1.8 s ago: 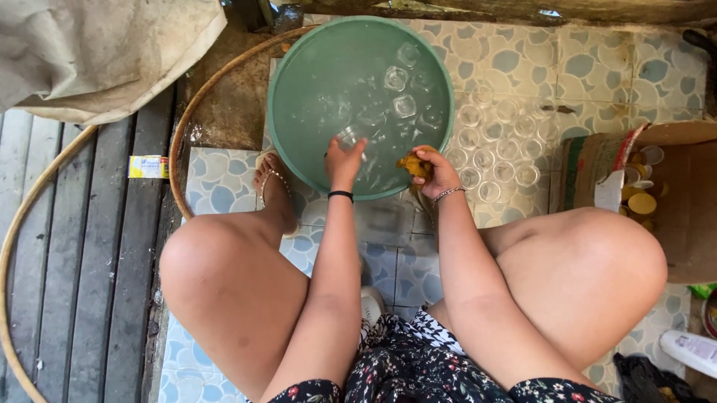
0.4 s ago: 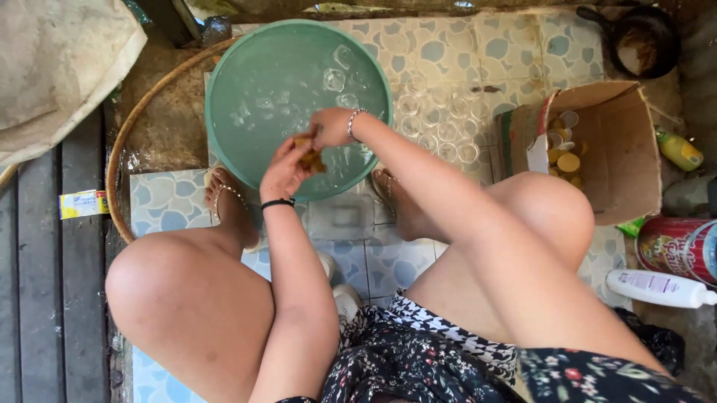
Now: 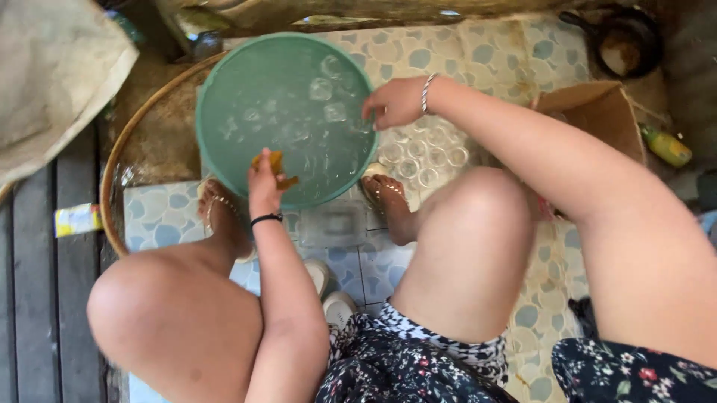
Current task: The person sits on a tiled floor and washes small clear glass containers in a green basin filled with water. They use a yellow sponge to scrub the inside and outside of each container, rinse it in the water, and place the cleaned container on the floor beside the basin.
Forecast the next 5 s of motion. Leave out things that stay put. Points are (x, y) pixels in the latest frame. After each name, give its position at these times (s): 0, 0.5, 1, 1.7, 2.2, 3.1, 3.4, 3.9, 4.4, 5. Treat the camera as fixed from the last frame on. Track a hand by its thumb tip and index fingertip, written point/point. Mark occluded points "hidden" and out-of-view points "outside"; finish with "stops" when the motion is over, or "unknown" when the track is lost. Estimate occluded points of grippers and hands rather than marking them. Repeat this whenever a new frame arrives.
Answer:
yellow sponge: (272, 168) (265, 169) (274, 177) (307, 158) (306, 146) (281, 173) (266, 164) (283, 141) (281, 129) (329, 152)
small clear glass jar: (438, 161) (438, 161) (438, 161) (453, 155) (437, 157) (461, 107) (433, 49) (308, 141) (287, 143) (268, 139)
left hand: (268, 149)/(271, 157) (268, 158)/(264, 168) (304, 155)/(289, 163) (269, 154)/(251, 155) (326, 137)/(306, 135) (288, 166)/(271, 165) (268, 163)/(263, 157) (337, 169)/(266, 128) (321, 156)/(295, 131) (313, 158)/(289, 126)
right hand: (381, 135)/(369, 127) (452, 118)/(446, 109) (430, 156)/(435, 148) (426, 180)/(444, 165) (413, 183)/(420, 161) (433, 135)/(439, 104) (416, 87)/(409, 42) (324, 154)/(318, 125) (310, 140)/(306, 125) (322, 142)/(320, 134)

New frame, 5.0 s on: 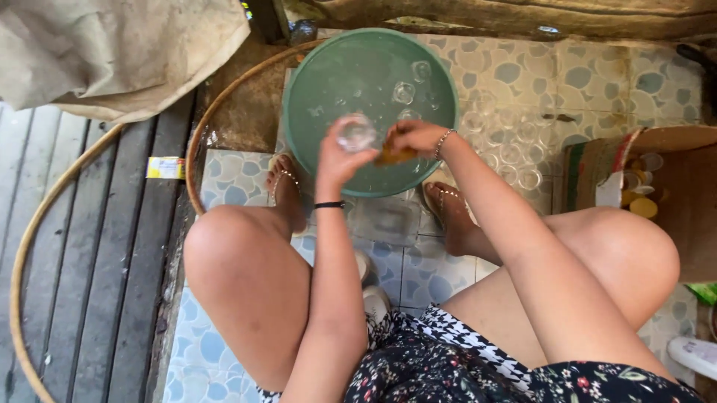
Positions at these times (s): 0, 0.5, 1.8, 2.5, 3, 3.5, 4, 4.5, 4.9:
yellow sponge: (394, 154) hidden (417, 150) (392, 117) (387, 113) (362, 121) (374, 134) (365, 129) (370, 126)
small clear glass jar: (356, 135) (359, 146) (370, 128) (374, 126) (373, 117) (367, 119) (376, 129) (370, 128) (374, 123)
left hand: (382, 158)/(364, 123) (372, 152)/(344, 130) (345, 119)/(358, 125) (351, 114)/(359, 111) (346, 109)/(349, 99) (348, 109)/(373, 114) (358, 108)/(371, 109) (350, 107)/(365, 114) (358, 110)/(363, 115)
right hand: (390, 143)/(388, 135) (381, 232)/(380, 226) (420, 171)/(418, 167) (410, 133)/(388, 108) (391, 127)/(385, 109) (393, 132)/(375, 128) (375, 172)/(364, 128) (403, 137)/(390, 130) (385, 156)/(379, 158)

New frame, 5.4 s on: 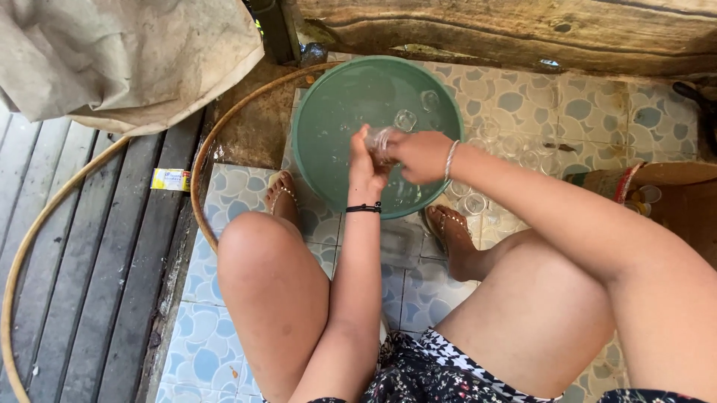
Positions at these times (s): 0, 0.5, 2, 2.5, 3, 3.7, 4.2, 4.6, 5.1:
yellow sponge: (381, 149) (381, 143) (380, 146) (365, 125) (383, 146) (372, 136) (379, 152) (379, 138) (384, 145)
small clear glass jar: (379, 144) (375, 141) (381, 144) (374, 128) (384, 145) (371, 134) (379, 151) (376, 136) (380, 142)
left hand: (361, 126)/(361, 123) (357, 129)/(353, 122) (363, 129)/(376, 137) (355, 124)/(382, 111) (369, 124)/(380, 130) (359, 119)/(360, 125) (359, 130)/(363, 143) (355, 118)/(359, 127) (358, 122)/(364, 128)
right hand: (405, 168)/(380, 155) (394, 164)/(377, 147) (410, 166)/(387, 158) (380, 152)/(386, 134) (403, 152)/(398, 158) (387, 150)/(384, 137) (403, 164)/(402, 158) (387, 161)/(375, 147) (400, 162)/(383, 154)

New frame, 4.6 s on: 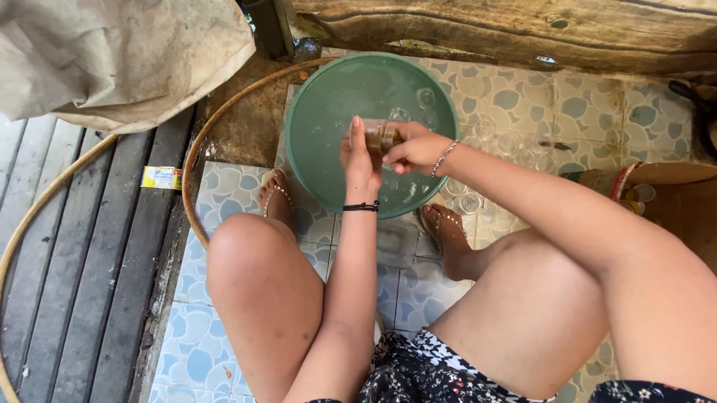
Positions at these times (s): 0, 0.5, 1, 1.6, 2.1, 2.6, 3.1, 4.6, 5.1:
yellow sponge: (379, 139) (383, 146) (379, 137) (388, 147) (376, 139) (363, 133) (383, 144) (387, 99) (405, 123)
small clear glass jar: (375, 137) (379, 142) (372, 133) (372, 139) (374, 137) (376, 136) (382, 140) (377, 159) (365, 168)
left hand: (354, 117)/(358, 127) (357, 122)/(363, 128) (362, 120)/(352, 114) (350, 128)/(354, 116) (345, 126)/(361, 117) (384, 126)/(366, 114) (364, 119)/(360, 116) (392, 171)/(368, 137) (368, 174)/(351, 165)
right hand: (386, 162)/(374, 147) (399, 163)/(382, 155) (389, 153)/(383, 139) (387, 163)/(367, 138) (398, 142)/(395, 137) (390, 184)/(369, 153) (385, 163)/(368, 138) (388, 113)/(400, 98) (399, 135)/(412, 128)

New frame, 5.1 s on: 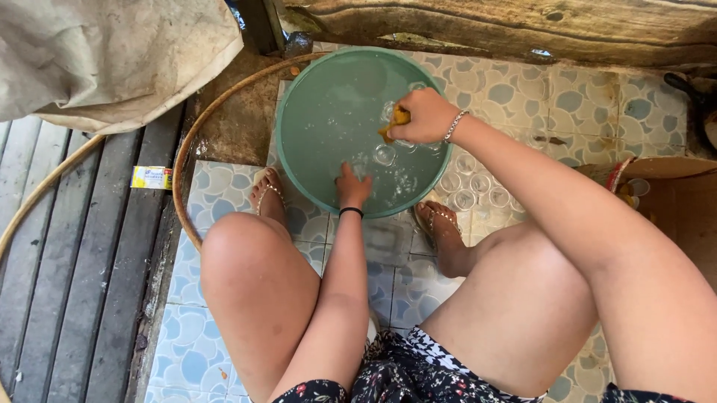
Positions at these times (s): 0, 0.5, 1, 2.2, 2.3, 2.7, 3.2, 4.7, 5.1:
yellow sponge: (395, 121) (403, 136) (407, 131) (394, 113) (389, 117) (385, 126) (386, 137) (362, 135) (377, 145)
small clear glass jar: (358, 167) (372, 175) (373, 143) (371, 153) (371, 149) (371, 141) (370, 142) (359, 153) (363, 164)
left hand: (362, 172)/(344, 164) (361, 158)/(359, 162) (380, 144)/(363, 126) (361, 143)/(367, 134) (356, 138)/(364, 134) (353, 130)/(361, 131) (349, 123)/(360, 122) (376, 154)/(363, 143) (371, 170)/(380, 144)
right hand: (389, 132)/(402, 125) (409, 148)/(403, 152) (399, 114)/(397, 121) (384, 114)/(398, 96) (380, 124)/(393, 105) (392, 128)/(383, 114) (410, 130)/(390, 122) (363, 130)/(359, 126) (380, 147)/(370, 146)

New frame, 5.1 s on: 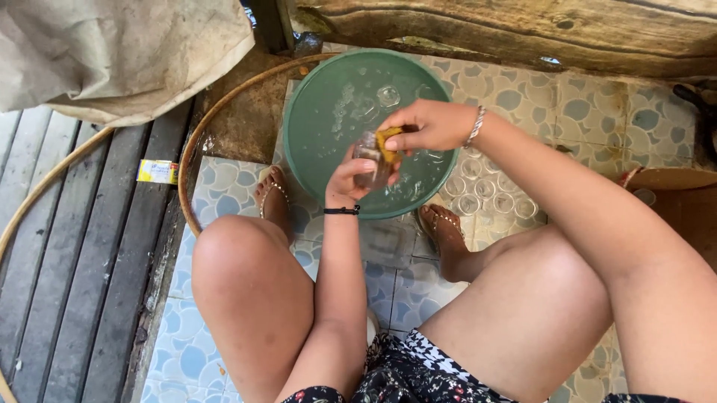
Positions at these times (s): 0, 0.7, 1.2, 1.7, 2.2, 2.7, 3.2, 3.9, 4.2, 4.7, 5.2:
yellow sponge: (388, 142) (400, 135) (410, 128) (393, 124) (388, 148) (391, 126) (407, 133) (411, 130) (418, 144) (400, 115) (403, 147)
small clear glass jar: (372, 161) (375, 156) (378, 152) (385, 121) (376, 156) (390, 136) (382, 139) (395, 132) (394, 138) (394, 127) (383, 145)
left hand: (380, 167)/(391, 142) (400, 143)/(373, 116) (371, 161)/(395, 134) (403, 138)/(366, 101) (377, 172)/(386, 146) (416, 149)/(381, 122) (400, 156)/(389, 140) (421, 149)/(386, 111) (412, 165)/(401, 126) (412, 127)/(377, 111) (404, 166)/(387, 146)
right hand: (390, 144)/(380, 143) (381, 138)/(389, 141) (403, 137)/(391, 133) (388, 125)/(387, 123) (402, 135)/(379, 131) (397, 128)/(393, 125) (402, 137)/(388, 125) (408, 129)/(400, 125) (429, 143)/(404, 138) (384, 103)/(393, 117) (397, 145)/(401, 146)

